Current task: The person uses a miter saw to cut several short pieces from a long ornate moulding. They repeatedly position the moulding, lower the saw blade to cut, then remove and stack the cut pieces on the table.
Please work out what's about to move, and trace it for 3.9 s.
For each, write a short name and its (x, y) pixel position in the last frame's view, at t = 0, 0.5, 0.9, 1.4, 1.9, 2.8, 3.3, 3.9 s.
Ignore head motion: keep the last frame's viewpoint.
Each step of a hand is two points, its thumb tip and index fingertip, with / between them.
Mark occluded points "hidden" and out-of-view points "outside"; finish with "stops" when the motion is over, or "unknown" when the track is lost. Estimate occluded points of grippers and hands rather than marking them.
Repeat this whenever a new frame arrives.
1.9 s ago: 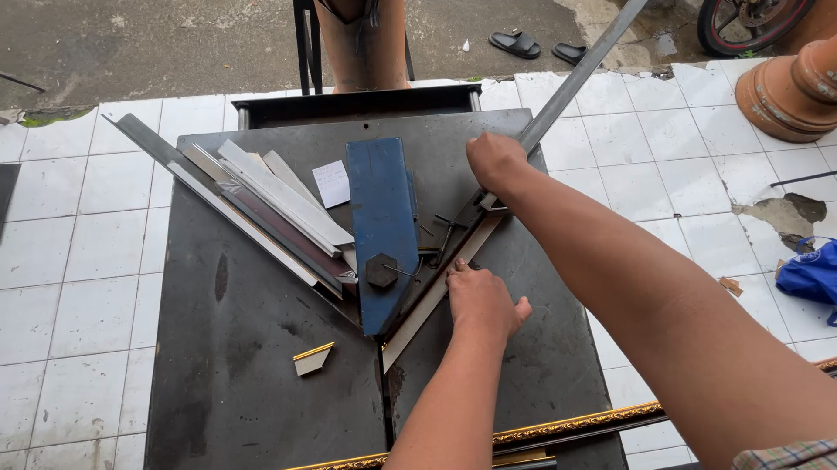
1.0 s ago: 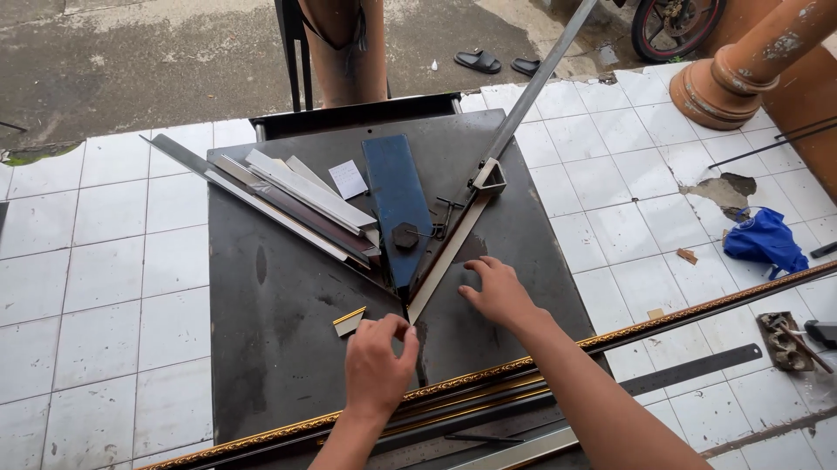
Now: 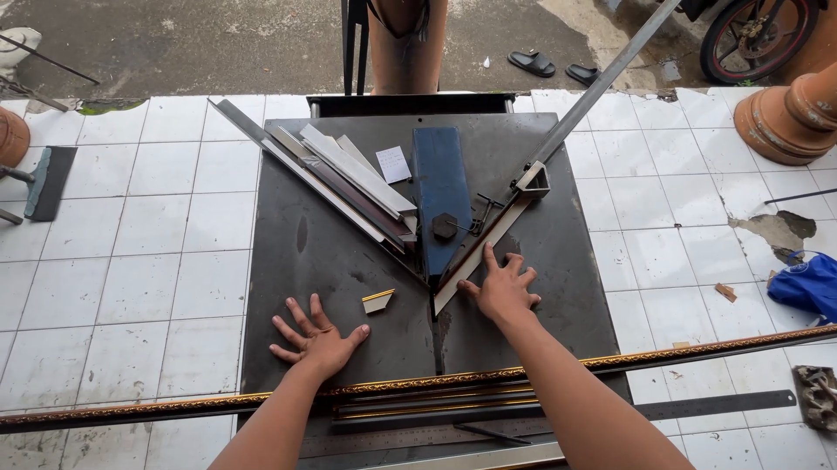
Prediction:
short mitred gold-edged moulding strip: (480, 255) (477, 218) (478, 235) (483, 253) stops
small trapezoid moulding offcut: (378, 302) (378, 302) (378, 302) (378, 302) (489, 336) (663, 240) hidden hidden
left hand: (367, 326)/(314, 297) (368, 282)/(316, 256) (369, 304)/(317, 275) (383, 326)/(371, 292) (490, 354)/(483, 337) (661, 330)/(657, 328) (600, 340)/(586, 375) (453, 391)/(444, 418)
right hand: (464, 281)/(490, 248) (459, 240)/(485, 209) (463, 259)/(488, 227) (466, 280)/(492, 247) (528, 308)/(509, 311) (690, 246)/(680, 233) (661, 268)/(648, 263) (476, 319)/(469, 289)

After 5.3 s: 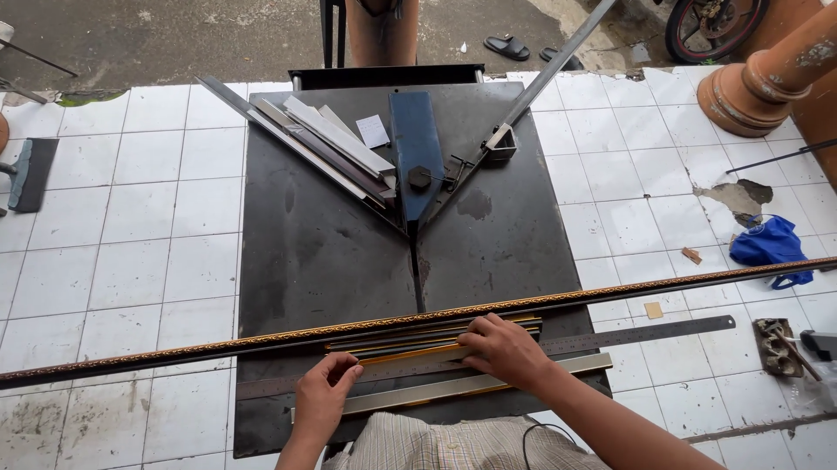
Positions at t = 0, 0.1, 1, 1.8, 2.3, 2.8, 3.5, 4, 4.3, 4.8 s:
short mitred gold-edged moulding strip: (416, 364) (418, 365) (439, 365) stops
gold-edged moulding strip: (432, 349) (432, 349) (397, 313) (369, 305) (346, 231) (345, 216) (354, 204) stops
left hand: (358, 368)/(359, 366) (361, 371)/(362, 368) (397, 325)/(407, 321) (376, 308)/(378, 291) (399, 293)/(394, 268) (400, 276)/(387, 243) (392, 277)/(388, 235) stops
right hand: (465, 360)/(461, 342) (460, 358)/(460, 345) (444, 329)/(441, 319) (473, 280)/(467, 279) (453, 258)/(453, 255) (466, 259)/(491, 231) stops

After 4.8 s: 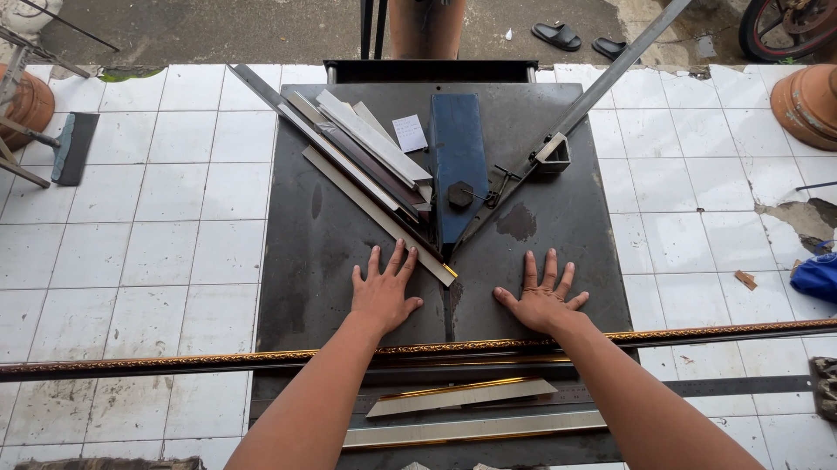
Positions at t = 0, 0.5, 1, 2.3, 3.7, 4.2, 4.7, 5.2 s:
gold-edged moulding strip: (381, 215) (380, 214) (380, 183) (378, 220) (377, 231) stops
tiny triangular moulding offcut: hidden hidden (455, 242) (479, 278) hidden hidden hidden hidden
left hand: (419, 301)/(414, 251) (405, 295)/(416, 249) (406, 259)/(413, 216) (420, 306)/(417, 256) (617, 298)/(584, 261) (624, 305)/(587, 257) (504, 321)/(498, 332) (407, 302)/(417, 275)

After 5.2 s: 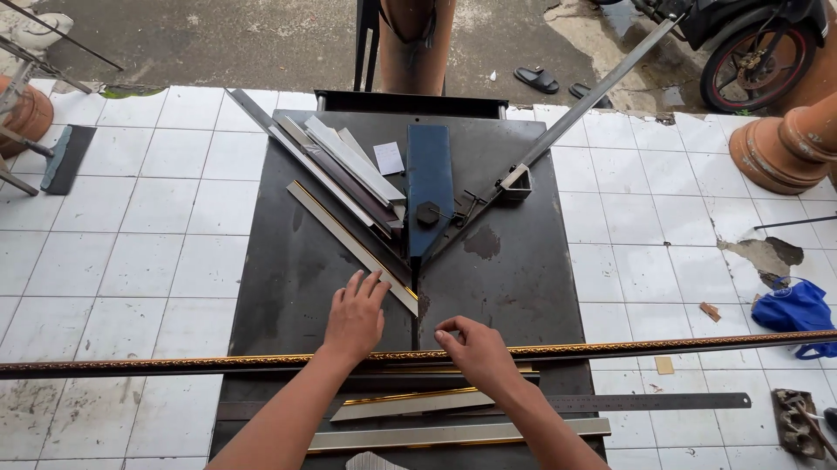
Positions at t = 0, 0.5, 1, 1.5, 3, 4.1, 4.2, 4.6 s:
gold-edged moulding strip: (353, 248) (318, 281) (326, 322) (346, 331) (441, 260) (443, 254) (443, 253) (442, 239)
left hand: (378, 310)/(388, 285) (372, 311)/(373, 288) (401, 317)/(394, 303) (375, 328)/(373, 304) (347, 298)/(317, 268) (347, 296)/(318, 267) (347, 296)/(318, 268) (349, 281)/(319, 255)
right hand: (438, 332)/(436, 335) (435, 351)/(433, 355) (446, 292)/(447, 321) (540, 282)/(530, 295) (453, 270)/(463, 244) (448, 289)/(447, 253) (452, 290)/(446, 254) (454, 276)/(445, 239)

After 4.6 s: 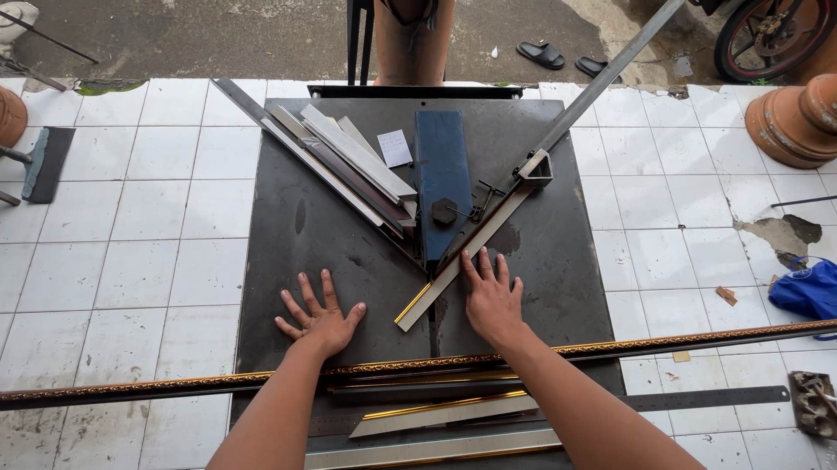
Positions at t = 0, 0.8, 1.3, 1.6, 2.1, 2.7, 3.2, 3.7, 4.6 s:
gold-edged moulding strip: (464, 258) (464, 260) (484, 258) (513, 272) (518, 267) stops
short gold-edged moulding offcut: hidden (413, 319) (413, 319) (423, 327) (442, 320) (435, 297) (434, 277) (434, 287) (461, 328)
left hand: (361, 303)/(326, 274) (361, 304)/(325, 276) (365, 323)/(335, 294) (415, 359)/(404, 345) (425, 336)/(421, 323) (415, 306)/(413, 294) (411, 283)/(411, 272) (414, 293)/(412, 284) (457, 341)/(458, 336)
right hand: (476, 294)/(464, 252) (473, 297)/(464, 255) (472, 317)/(469, 271) (500, 329)/(497, 285) (467, 325)/(466, 302) (449, 305)/(458, 292) (447, 282)/(457, 270) (447, 293)/(458, 281) (467, 345)/(465, 307)

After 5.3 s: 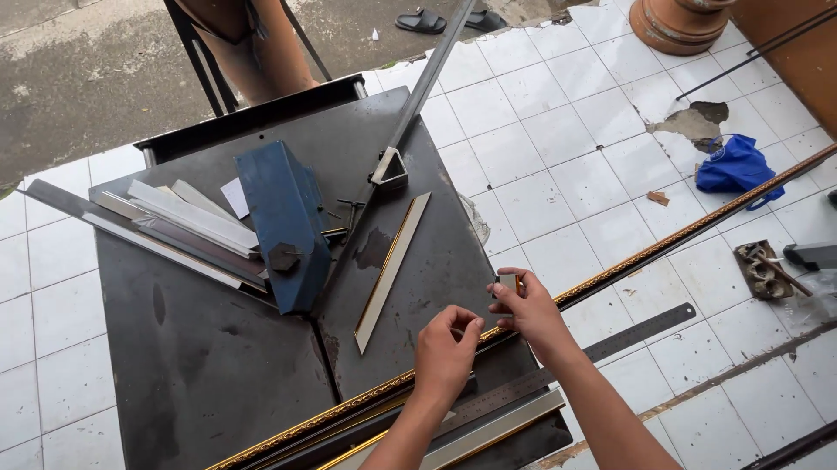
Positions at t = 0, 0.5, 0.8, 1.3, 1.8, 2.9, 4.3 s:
short mitred gold-edged moulding strip: (376, 443) (376, 443) (376, 443) (376, 443) (376, 443) (406, 306) (432, 340)
short gold-edged moulding offcut: (509, 283) (506, 211) hidden hidden hidden hidden hidden
left hand: (479, 319)/(480, 330) (507, 289)/(512, 296) (488, 286)/(496, 297) (440, 316)/(432, 359) (336, 450)/(332, 457) (375, 370)/(369, 340) outside/(338, 458)
right hand: (497, 284)/(497, 273) (524, 204)/(523, 195) (512, 204)/(508, 189) (471, 254)/(463, 248) (398, 407)/(392, 387) (391, 411)/(393, 413) (427, 420)/(410, 405)

